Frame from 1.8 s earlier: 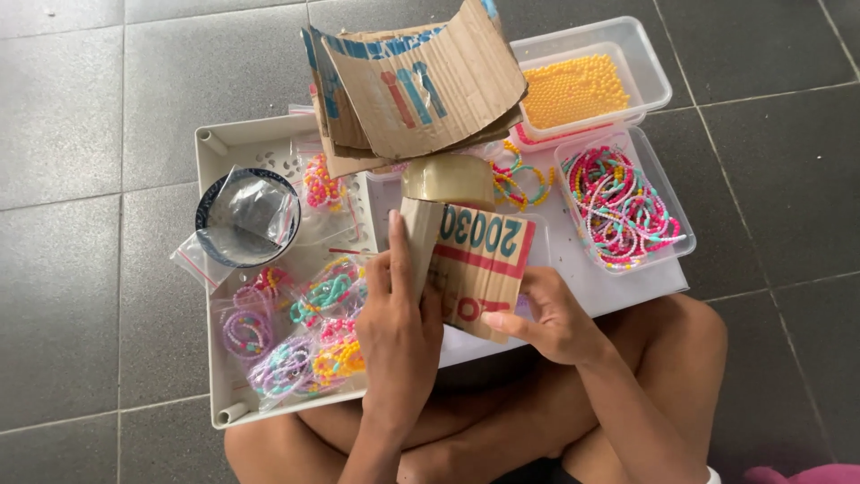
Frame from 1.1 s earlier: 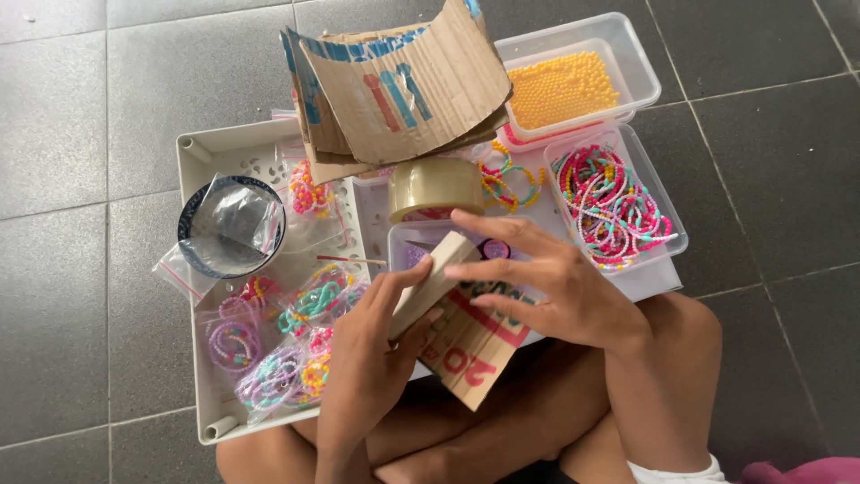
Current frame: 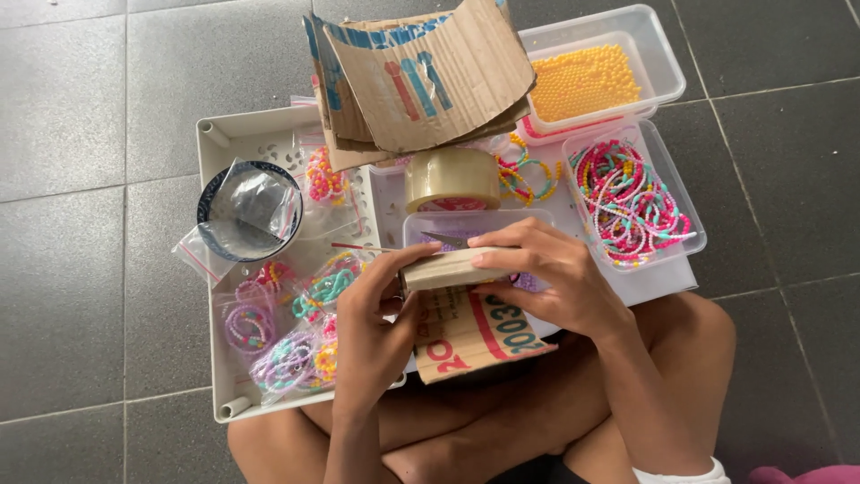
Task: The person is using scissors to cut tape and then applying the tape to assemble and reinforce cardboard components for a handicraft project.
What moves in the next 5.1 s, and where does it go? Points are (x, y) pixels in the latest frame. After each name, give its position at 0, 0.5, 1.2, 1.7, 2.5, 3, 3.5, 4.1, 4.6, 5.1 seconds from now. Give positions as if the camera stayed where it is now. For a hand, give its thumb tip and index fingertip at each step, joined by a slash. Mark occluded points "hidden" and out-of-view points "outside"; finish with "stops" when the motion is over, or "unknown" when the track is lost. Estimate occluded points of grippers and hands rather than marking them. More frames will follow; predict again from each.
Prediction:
small printed cardboard piece: (464, 302) (467, 305) (468, 302) (469, 286) (467, 292) (466, 289) (461, 283) (452, 279) (430, 285) (429, 288)
left hand: (414, 309)/(435, 249) (447, 315)/(452, 261) (440, 302)/(455, 282) (454, 293)/(439, 242) (458, 299)/(454, 273) (451, 300)/(449, 270) (466, 301)/(435, 243) (458, 299)/(437, 254) (437, 293)/(434, 316) (436, 292)/(420, 299)
right hand: (487, 294)/(479, 259) (500, 280)/(488, 275) (489, 293)/(477, 267) (488, 271)/(482, 253) (493, 291)/(483, 283) (484, 291)/(474, 252) (473, 289)/(469, 266) (461, 283)/(471, 247) (451, 305)/(470, 246) (453, 301)/(458, 251)

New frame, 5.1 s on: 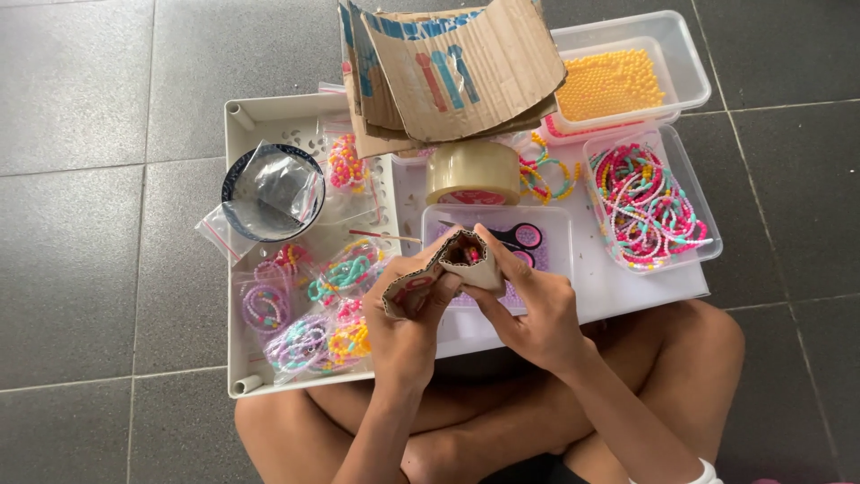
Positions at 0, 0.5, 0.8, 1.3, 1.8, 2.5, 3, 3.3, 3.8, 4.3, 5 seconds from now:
left hand: (457, 274)/(441, 279) (462, 286)/(416, 292) (463, 285)/(419, 302) (453, 267)/(448, 264) (453, 260)/(451, 269) (475, 288)/(464, 235) (450, 269)/(444, 230) (449, 270)/(446, 226) (440, 259)/(431, 211) (485, 267)/(464, 256) (439, 276)/(435, 273)
right hand: (472, 285)/(483, 233) (473, 303)/(479, 234) (453, 294)/(477, 227) (476, 272)/(481, 243) (473, 284)/(461, 274) (483, 264)/(493, 259) (465, 279)/(472, 250) (473, 275)/(466, 247) (468, 278)/(474, 239) (474, 259)/(466, 249) (460, 277)/(466, 241)

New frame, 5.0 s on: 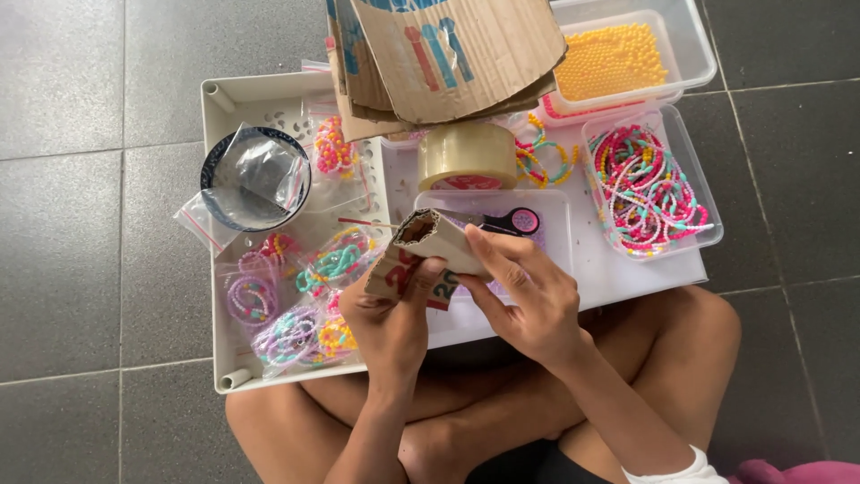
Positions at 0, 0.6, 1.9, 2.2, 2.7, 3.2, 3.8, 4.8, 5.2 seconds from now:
small printed cardboard piece: (430, 251) (440, 251) (501, 253) (513, 256) (505, 252) (500, 255) (503, 243) (511, 245) (513, 252)
roll of clear packing tape: (466, 157) (466, 157) (466, 157) (466, 157) (466, 157) (466, 157) (441, 161) stops
left hand: (434, 266)/(431, 262) (462, 279)/(448, 251) (489, 282)/(492, 213) (496, 280)/(507, 221) (487, 266)/(492, 235) (484, 271)/(491, 238) (492, 263)/(490, 224) (532, 288)/(496, 229) (533, 282)/(497, 225)
right hand: (456, 267)/(462, 229) (456, 262)/(456, 255) (480, 297)/(502, 217) (510, 288)/(517, 227) (529, 250)/(524, 238) (457, 171)/(412, 137) (455, 164)/(451, 149) (455, 164)/(447, 152) (463, 162)/(461, 148)

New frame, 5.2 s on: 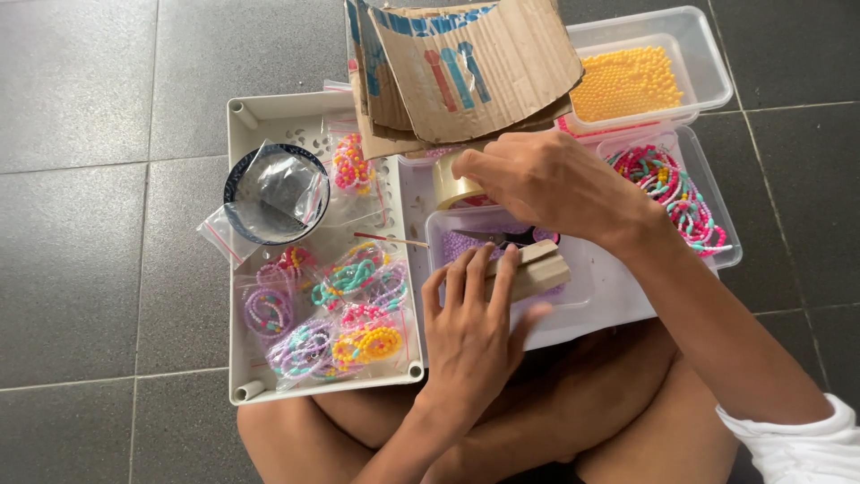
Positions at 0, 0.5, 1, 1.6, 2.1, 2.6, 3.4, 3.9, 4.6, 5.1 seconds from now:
small printed cardboard piece: (527, 272) (526, 290) stops
roll of clear packing tape: (460, 180) (460, 183) (477, 182) (488, 184) (494, 181) (507, 184) (524, 174) (520, 175) (524, 189) (525, 180)
left hand: (546, 301)/(510, 244) (510, 257)/(500, 226) (497, 229)/(458, 155) (470, 204)/(467, 159) (446, 218)/(454, 161) (475, 215)/(451, 164) (480, 172)/(476, 168) (480, 143)/(467, 171) (506, 127)/(492, 174) (503, 129)/(488, 131)
right hand: (477, 181)/(475, 168) (490, 193)/(469, 168) (487, 187)/(481, 169) (502, 166)/(510, 180) (557, 157)/(530, 156) (545, 177)/(547, 157) (537, 188)/(562, 108) (500, 202)/(493, 178) (500, 191)/(506, 193) (564, 251)/(559, 233)

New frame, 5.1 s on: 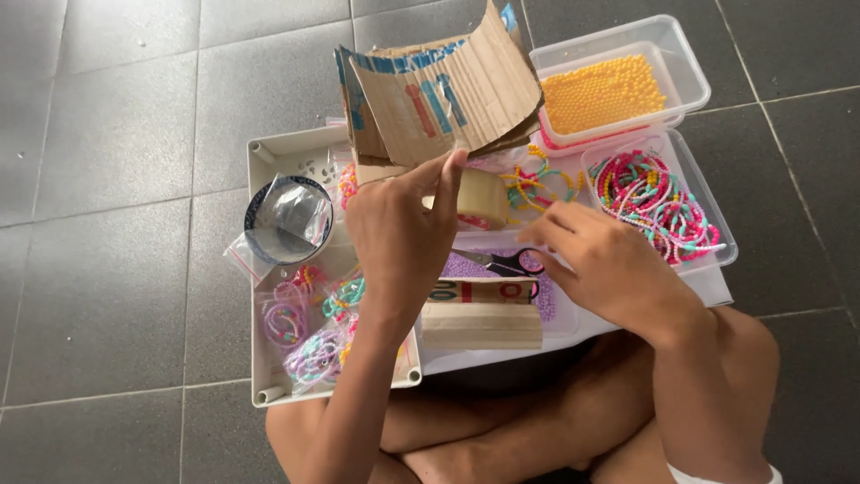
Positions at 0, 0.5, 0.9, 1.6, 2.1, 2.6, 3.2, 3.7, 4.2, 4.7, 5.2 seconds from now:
black and pink scissors: (501, 263) (505, 271) (505, 265) (503, 276) (503, 279) (511, 263) (472, 299) (475, 249) (473, 225) (469, 230) (472, 235)
left hand: (455, 154)/(448, 155) (464, 157)/(464, 156) (452, 151)/(448, 164) (471, 166)/(468, 159) (476, 184)/(470, 158) (469, 185)/(473, 165) (471, 167)/(468, 163) (472, 168)/(466, 160) (461, 160)/(460, 161) (454, 158)/(455, 158) (449, 157)/(450, 156)
right hand: (542, 259)/(535, 242) (505, 300)/(498, 254) (523, 285)/(508, 251) (518, 298)/(514, 263) (526, 305)/(508, 266) (530, 278)/(519, 253) (478, 340)/(466, 297) (504, 271)/(448, 284) (496, 239)/(453, 239) (496, 248)/(457, 244) (490, 259)/(465, 262)

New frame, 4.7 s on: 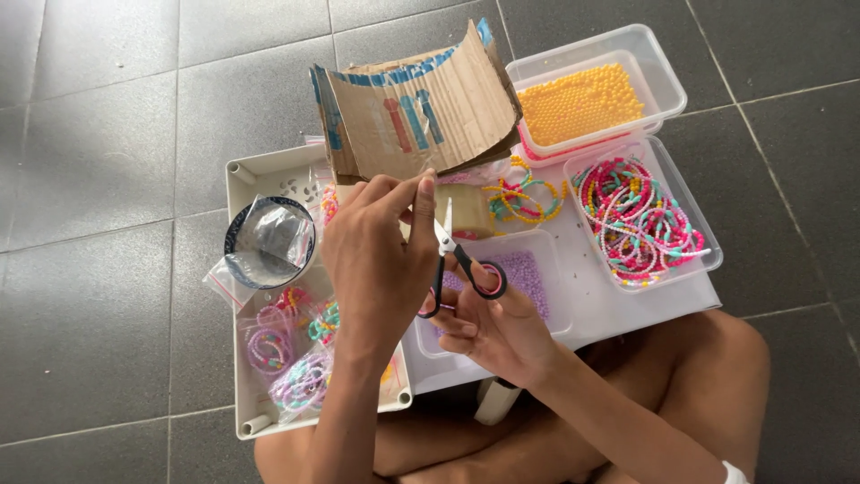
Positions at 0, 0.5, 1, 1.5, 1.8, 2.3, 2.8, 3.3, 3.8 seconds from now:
black and pink scissors: (449, 251) (454, 255) (457, 245) (447, 242) (448, 244) (497, 234) (490, 243) (473, 258) (464, 262)
strip of clear tape: hidden hidden hidden hidden (405, 162) (380, 200) (397, 249) (402, 227) (395, 237)
left hand: (428, 181)/(431, 181) (424, 180)/(426, 179) (417, 175)/(417, 189) (412, 172)/(422, 188) (397, 161)/(411, 153) (400, 244)/(364, 191) (482, 288)/(378, 258) (487, 289)/(385, 245) (464, 287)/(373, 252)
right hand: (478, 269)/(439, 265) (473, 278)/(449, 282) (486, 260)/(442, 259) (476, 263)/(438, 256) (475, 263)/(436, 259) (511, 266)/(518, 229) (519, 250)/(509, 230) (491, 278)/(484, 266) (489, 289)/(469, 275)

